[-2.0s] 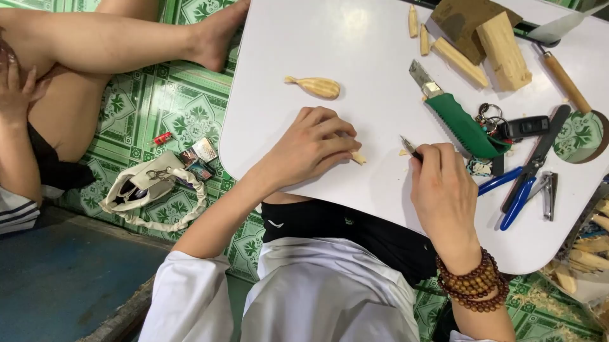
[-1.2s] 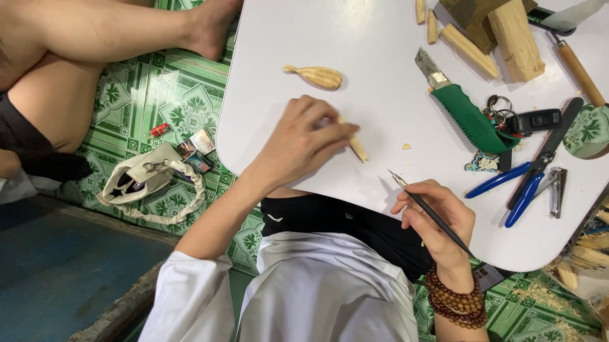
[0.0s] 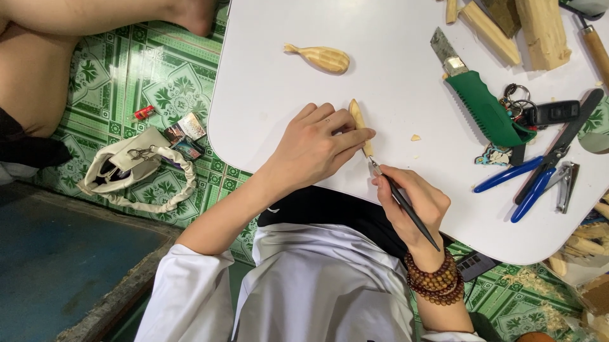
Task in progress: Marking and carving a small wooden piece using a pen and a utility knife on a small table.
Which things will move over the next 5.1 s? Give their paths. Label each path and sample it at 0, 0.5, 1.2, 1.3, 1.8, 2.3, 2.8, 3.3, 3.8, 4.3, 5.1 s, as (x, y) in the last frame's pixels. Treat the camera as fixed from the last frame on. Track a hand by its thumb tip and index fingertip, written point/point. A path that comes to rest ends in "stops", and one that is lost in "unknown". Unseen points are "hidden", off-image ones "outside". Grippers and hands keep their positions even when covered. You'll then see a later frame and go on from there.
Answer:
slender tapered wooden piece: (362, 127) (362, 127) (360, 127) (361, 127) (365, 125) (401, 169) (412, 177) (421, 176) (403, 169) (391, 164) (364, 135)
black pen-shaped craft knife: (404, 205) (399, 205) (383, 209) (383, 209) (396, 215) (453, 197) (470, 218) (482, 219) (462, 211) (456, 207) (455, 208)
left hand: (364, 140)/(368, 134) (362, 141)/(367, 134) (365, 142)/(368, 134) (362, 142)/(369, 134) (366, 151)/(364, 141) (385, 170)/(392, 156) (403, 192)/(409, 162) (416, 182)/(428, 161) (396, 170)/(412, 148) (380, 157)/(399, 141) (354, 132)/(378, 110)
right hand: (378, 174)/(379, 168) (376, 171)/(377, 167) (370, 173)/(370, 169) (370, 173)/(370, 170) (378, 181)/(380, 178) (429, 180)/(439, 151) (442, 188)/(444, 183) (474, 189)/(467, 169) (453, 178)/(458, 169) (445, 175)/(450, 168) (446, 176)/(446, 169)

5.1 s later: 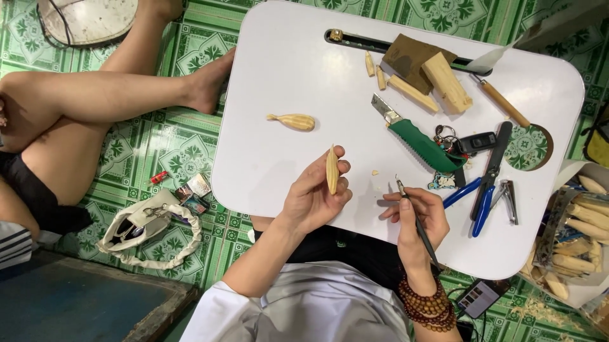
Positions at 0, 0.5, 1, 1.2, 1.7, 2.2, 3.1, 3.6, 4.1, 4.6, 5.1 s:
slender tapered wooden piece: (332, 170) (330, 167) (346, 184) (354, 194) (357, 204) (363, 204) (354, 184) (351, 178) stops
black pen-shaped craft knife: (418, 223) (420, 224) (407, 235) (407, 237) (410, 235) (409, 239) (427, 221) (404, 225) (399, 226) stops
left hand: (324, 168)/(341, 151) (320, 163)/(336, 153) (334, 182)/(339, 168) (343, 194)/(347, 182) (356, 217)/(361, 198) (366, 215)/(372, 195) (352, 185)/(356, 179) (359, 186)/(360, 182) stops
right hand: (405, 197)/(405, 192) (408, 199)/(399, 192) (382, 215)/(381, 202) (377, 211)/(381, 204) (381, 212)/(386, 207) (379, 215)/(388, 210) (395, 202)/(389, 205) (377, 202)/(378, 197) (374, 205)/(375, 202) stops

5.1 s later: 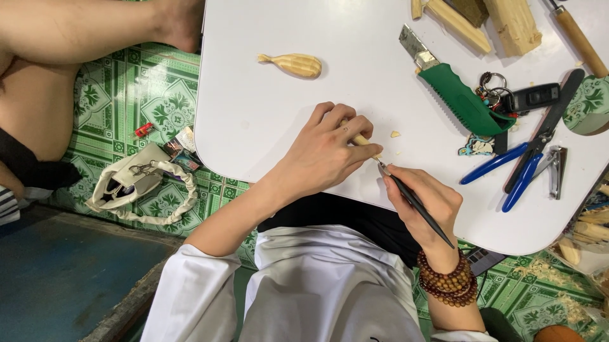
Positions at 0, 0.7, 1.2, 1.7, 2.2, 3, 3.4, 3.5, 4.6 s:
black pen-shaped craft knife: (414, 201) (411, 205) (409, 205) (407, 206) (405, 207) (403, 209) (404, 209) (410, 209) (403, 207)

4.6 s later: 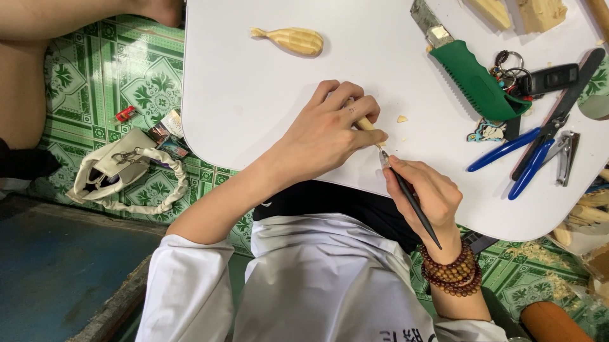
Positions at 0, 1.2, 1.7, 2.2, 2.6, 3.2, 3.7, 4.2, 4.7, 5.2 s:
slender tapered wooden piece: (364, 123) (365, 123) (366, 123) (365, 122) (366, 121) (372, 114) (377, 115) (373, 116) (347, 132) (341, 131)
black pen-shaped craft knife: (410, 198) (401, 200) (400, 200) (399, 201) (402, 202) (402, 198) (401, 196) (417, 198) (450, 189) (451, 189)
left hand: (373, 137)/(377, 137) (372, 136)/(379, 137) (371, 133)/(378, 137) (372, 136)/(378, 137) (372, 135)/(377, 138) (371, 132)/(379, 128) (369, 130)/(380, 128) (370, 132)/(374, 126) (356, 142)/(347, 123) (336, 139)/(334, 118)
right hand: (389, 166)/(388, 159) (384, 167)/(385, 167) (384, 169)/(383, 171) (384, 169)/(386, 173) (384, 175)/(385, 175) (380, 168)/(380, 161) (376, 165)/(378, 160) (392, 167)/(397, 163) (426, 158)/(424, 154) (428, 156)/(427, 153)

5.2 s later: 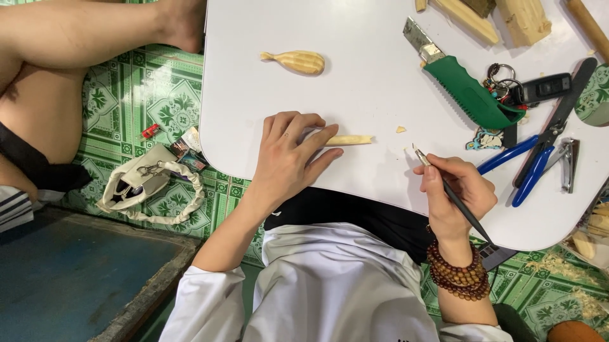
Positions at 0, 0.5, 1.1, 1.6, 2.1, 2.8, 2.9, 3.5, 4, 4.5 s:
black pen-shaped craft knife: (452, 195) (438, 193) (438, 194) (446, 190) stops
right hand: (428, 164)/(427, 160) (413, 164)/(416, 161) (412, 163)/(415, 159) (413, 160)/(413, 160) (417, 159)/(415, 159) stops

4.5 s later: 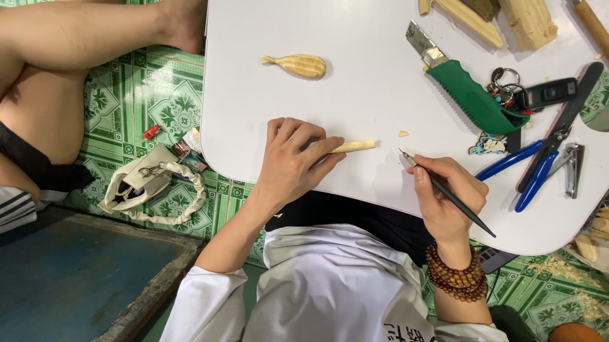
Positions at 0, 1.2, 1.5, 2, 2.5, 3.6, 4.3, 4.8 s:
slender tapered wooden piece: (346, 146) (345, 148) (345, 149) (349, 149) (350, 149) (356, 140) stops
black pen-shaped craft knife: (446, 192) (442, 192) (442, 193) (442, 193) (442, 192) (422, 197) (418, 201) (418, 201)
left hand: (341, 150)/(339, 142) (340, 153)/(340, 143) (342, 153)/(340, 143) (366, 153)/(365, 147) (367, 154)/(364, 147) (365, 154)/(368, 151) stops
right hand: (419, 161)/(415, 161) (417, 164)/(413, 162) (415, 164)/(411, 162) (415, 163)/(410, 162) (412, 163)/(410, 162) (388, 172)/(390, 173) (384, 174)/(386, 173) (384, 175)/(386, 174)

